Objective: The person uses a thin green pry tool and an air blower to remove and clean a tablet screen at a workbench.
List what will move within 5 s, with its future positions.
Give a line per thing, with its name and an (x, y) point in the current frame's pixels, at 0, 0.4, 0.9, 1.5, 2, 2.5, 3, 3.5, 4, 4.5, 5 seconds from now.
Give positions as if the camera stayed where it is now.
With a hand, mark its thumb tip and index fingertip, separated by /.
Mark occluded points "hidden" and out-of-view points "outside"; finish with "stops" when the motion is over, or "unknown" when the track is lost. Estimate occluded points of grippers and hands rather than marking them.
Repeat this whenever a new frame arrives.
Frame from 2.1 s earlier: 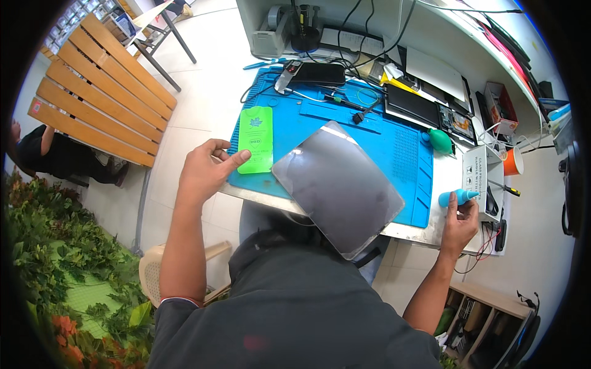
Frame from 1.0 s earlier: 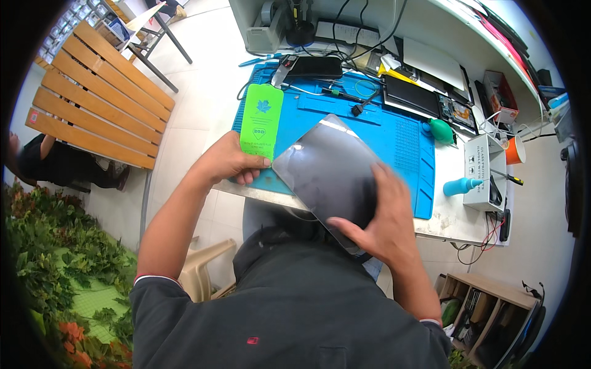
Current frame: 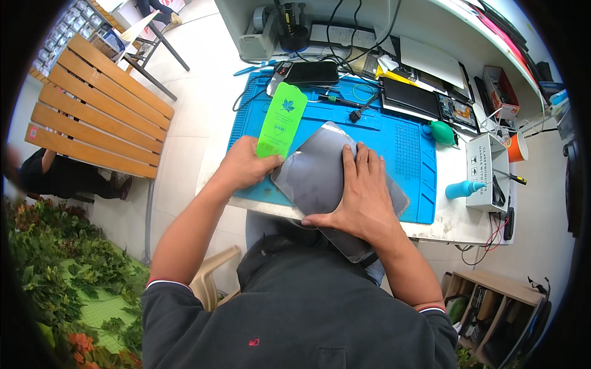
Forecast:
thin green pry card: (282, 121) (293, 109) (295, 108) (292, 110) (287, 114) (285, 115) (281, 118) (274, 129) (263, 136) (253, 137) (235, 149)
left hand: (281, 159)/(273, 165) (294, 145)/(285, 153) (298, 145)/(289, 147) (294, 148)/(281, 151) (289, 145)/(279, 151) (287, 147)/(278, 152) (281, 153)/(274, 155) (269, 167)/(262, 167) (264, 173)/(259, 173) (266, 173)/(261, 178) (264, 176)/(262, 183)

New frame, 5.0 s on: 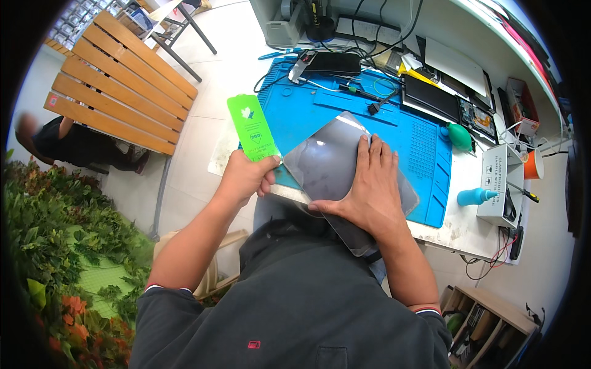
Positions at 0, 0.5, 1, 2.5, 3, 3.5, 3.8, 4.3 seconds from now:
thin green pry card: (252, 129) (251, 131) (253, 133) (249, 142) (248, 143) (249, 145) (253, 148) (254, 154)
left hand: (278, 159)/(276, 166) (277, 161)/(275, 168) (278, 164)/(275, 170) (281, 166)/(280, 173) (282, 166)/(280, 174) (285, 168)/(282, 177) (289, 173)/(285, 180) (292, 177)/(287, 185)

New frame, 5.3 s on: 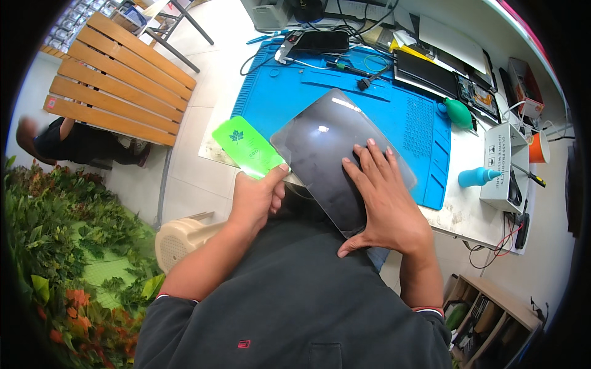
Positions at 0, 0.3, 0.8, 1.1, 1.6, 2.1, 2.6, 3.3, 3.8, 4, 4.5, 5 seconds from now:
thin green pry card: (248, 148) (252, 151) (253, 153) (254, 155) (259, 161) (262, 163) (263, 164) (266, 169) (263, 161) (258, 150) (250, 133) (254, 136)
dark-screened tablet: (342, 161) (343, 161) (342, 162) (343, 162) (343, 162) (343, 162) (343, 162) (342, 162) (342, 163) (339, 165) (325, 160) (325, 158)
left hand: (286, 165)/(283, 177) (289, 167)/(286, 178) (291, 172)/(287, 182) (294, 174)/(288, 184) (299, 182)/(292, 187) (302, 185)/(297, 192) (302, 183)/(297, 187) (279, 178)/(293, 174) (282, 177)/(295, 176) (280, 169)/(291, 172) (260, 127)/(268, 129) (249, 130)/(245, 131)
right hand: (340, 247)/(350, 156) (353, 240)/(353, 162) stops

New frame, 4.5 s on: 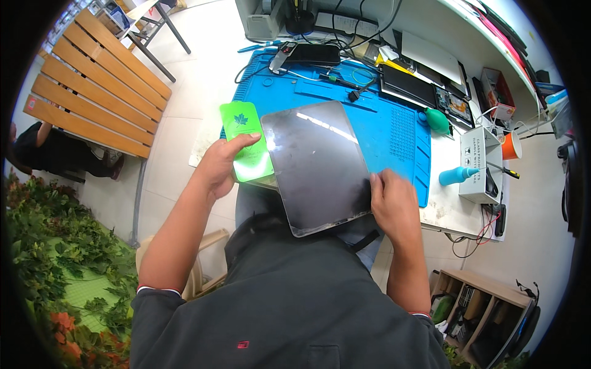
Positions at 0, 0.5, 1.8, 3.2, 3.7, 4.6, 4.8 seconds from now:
light blue squeeze bottle: (456, 175) (456, 175) (272, 210) (245, 208) (246, 212) (244, 214) (224, 177)
left hand: (256, 135)/(261, 138) (243, 139)/(234, 140) (270, 230)/(263, 204) (245, 223)/(235, 210) (247, 227)/(237, 215) (243, 230)/(236, 216) (228, 200)/(224, 167)
right hand: (376, 175)/(380, 187) (428, 203)/(437, 202) (273, 234)/(283, 206) (341, 220)/(317, 230) (340, 221)/(317, 232) (341, 221)/(317, 229) (340, 219)/(314, 225)

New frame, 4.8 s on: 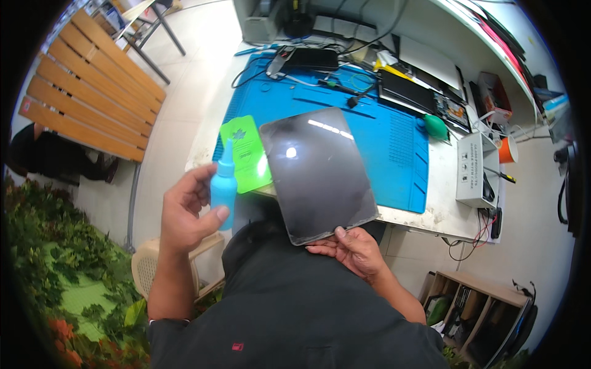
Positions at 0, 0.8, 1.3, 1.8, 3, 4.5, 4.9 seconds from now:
light blue squeeze bottle: (223, 189) (409, 141) (409, 141) (381, 142) (457, 177) stops
metal pry blade with black label: (279, 62) (280, 60) (280, 59) (241, 36) (245, 188) (241, 184) (240, 182)
left hand: (227, 210)/(222, 176) (343, 76)/(341, 58) (279, 71)/(266, 51) (262, 53)/(257, 53) (271, 196)/(269, 213) (271, 192)/(273, 204) (271, 187)/(272, 201)
right hand: (339, 226)/(312, 232) (354, 236)/(335, 229) (346, 234)/(327, 230) (388, 156)/(386, 131) (383, 243)/(383, 236) (346, 222)/(329, 243) (350, 220)/(332, 243)

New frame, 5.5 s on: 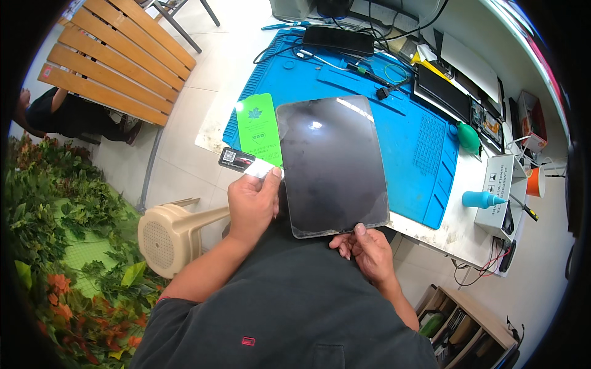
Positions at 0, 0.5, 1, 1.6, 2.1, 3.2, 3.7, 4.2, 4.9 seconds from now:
metal pry blade with black label: (248, 164) (252, 173) (255, 177) (254, 180) (256, 183) (257, 190) (258, 191) (262, 194) (265, 199)
left hand: (277, 169)/(281, 181) (279, 172)/(284, 189) (281, 174)/(286, 189) (284, 180)/(285, 184) (287, 184)/(282, 182) (287, 199)/(280, 197) (288, 204)/(282, 200) (289, 212)/(283, 206) (290, 221)/(285, 216)
right hand: (362, 222)/(336, 241) (348, 255)/(338, 242) (309, 230)/(307, 209) (311, 204)/(308, 185) (304, 243)/(303, 200) (305, 242)/(305, 204) stops

